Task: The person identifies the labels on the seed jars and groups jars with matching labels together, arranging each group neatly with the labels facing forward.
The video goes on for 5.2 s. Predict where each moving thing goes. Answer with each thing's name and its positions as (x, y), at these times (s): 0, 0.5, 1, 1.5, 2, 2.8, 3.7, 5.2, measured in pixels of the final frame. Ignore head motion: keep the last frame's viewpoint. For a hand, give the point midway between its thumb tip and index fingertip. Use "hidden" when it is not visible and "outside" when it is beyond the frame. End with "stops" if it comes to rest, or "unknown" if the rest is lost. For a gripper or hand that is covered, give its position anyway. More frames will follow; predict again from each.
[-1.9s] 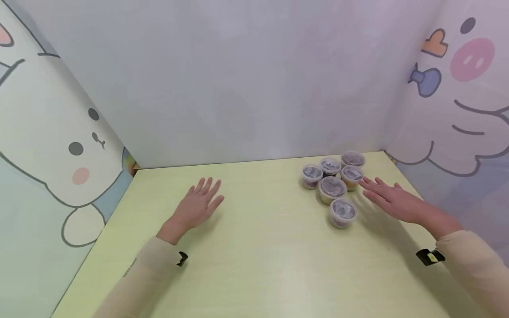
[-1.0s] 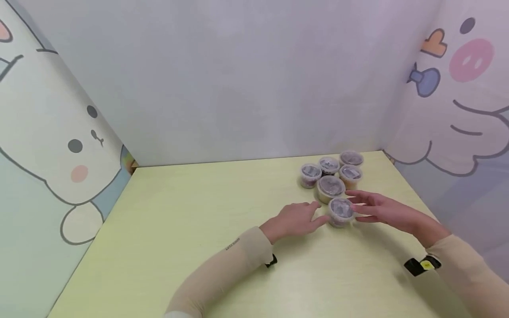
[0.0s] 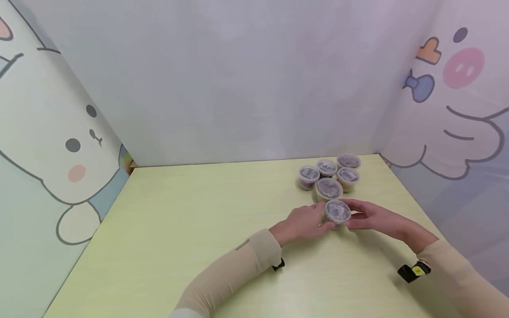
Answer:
small seed jar with purple label: (337, 213) (334, 212) (329, 209) (307, 199) (278, 192) (265, 188) (267, 182) (261, 177)
left hand: (333, 219) (331, 215) (327, 211) (302, 194) (274, 181) (262, 178) (261, 172) (254, 167)
right hand: (344, 213) (341, 212) (337, 207) (313, 196) (285, 185) (268, 181) (275, 174) (264, 170)

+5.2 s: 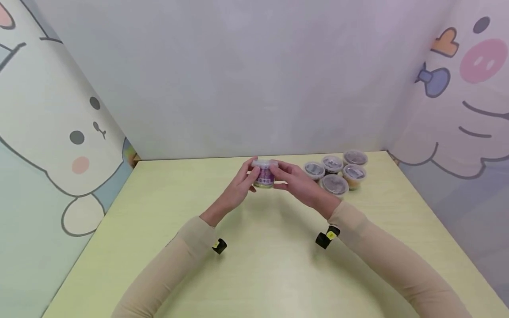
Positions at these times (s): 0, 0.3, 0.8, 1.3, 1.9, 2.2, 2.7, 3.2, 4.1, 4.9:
small seed jar with purple label: (265, 173) (263, 173) (259, 175) (242, 180) (218, 191) stops
left hand: (258, 162) (255, 161) (253, 163) (236, 168) (212, 180) (209, 181) (207, 180) (207, 180) (226, 173) (318, 189)
right hand: (268, 166) (268, 165) (265, 166) (248, 172) (221, 185) (216, 186) (214, 185) (215, 185) (237, 184) (345, 191)

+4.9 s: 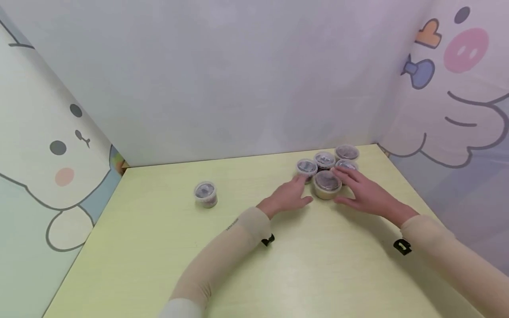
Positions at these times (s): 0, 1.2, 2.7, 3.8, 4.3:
wide seed jar with yellow label: (326, 185) (327, 185) (291, 178) (265, 171) (264, 172)
left hand: (312, 186) (322, 185) (289, 171) (258, 159) (257, 161)
right hand: (339, 187) (339, 184) (303, 171) (275, 163) (273, 164)

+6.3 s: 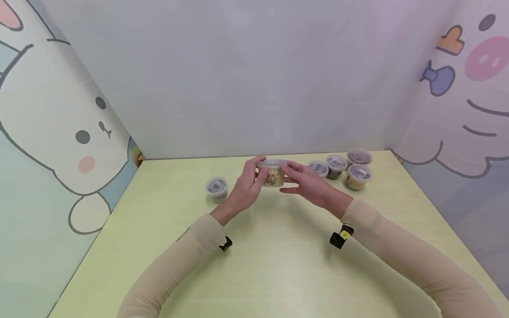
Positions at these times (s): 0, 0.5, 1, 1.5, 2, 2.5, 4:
wide seed jar with yellow label: (272, 173) (270, 175) (271, 173) (268, 171) (256, 163) (238, 158) (225, 162)
left hand: (266, 164) (263, 165) (264, 165) (262, 162) (251, 154) (230, 157) (216, 158)
right hand: (280, 166) (278, 168) (280, 164) (278, 163) (265, 156) (243, 153) (232, 157)

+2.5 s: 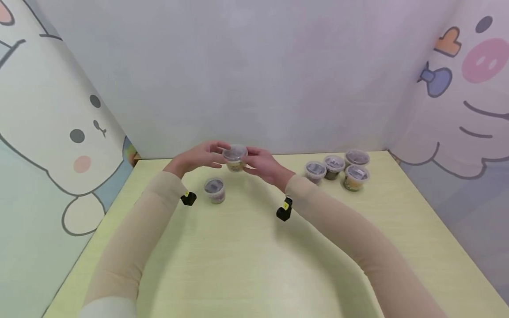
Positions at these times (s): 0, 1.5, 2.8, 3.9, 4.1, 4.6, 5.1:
wide seed jar with yellow label: (235, 158) (223, 162) stops
left hand: (227, 156) (213, 158) (265, 163) (312, 167) stops
right hand: (240, 153) (229, 157) (298, 163) (325, 175) stops

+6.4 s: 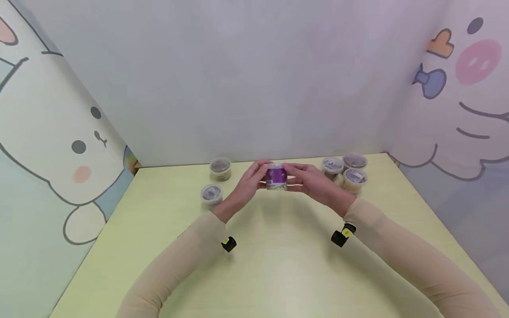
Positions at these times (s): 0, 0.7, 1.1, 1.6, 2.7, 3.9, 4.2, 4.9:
small seed jar with purple label: (276, 177) (268, 173) (268, 173) (269, 173) (268, 174) (262, 178) (259, 178) (252, 181)
left hand: (270, 166) (262, 162) (262, 163) (263, 162) (264, 171) (254, 171) (251, 172) (243, 176)
right hand: (283, 167) (274, 165) (274, 166) (275, 165) (275, 165) (271, 168) (267, 170) (258, 173)

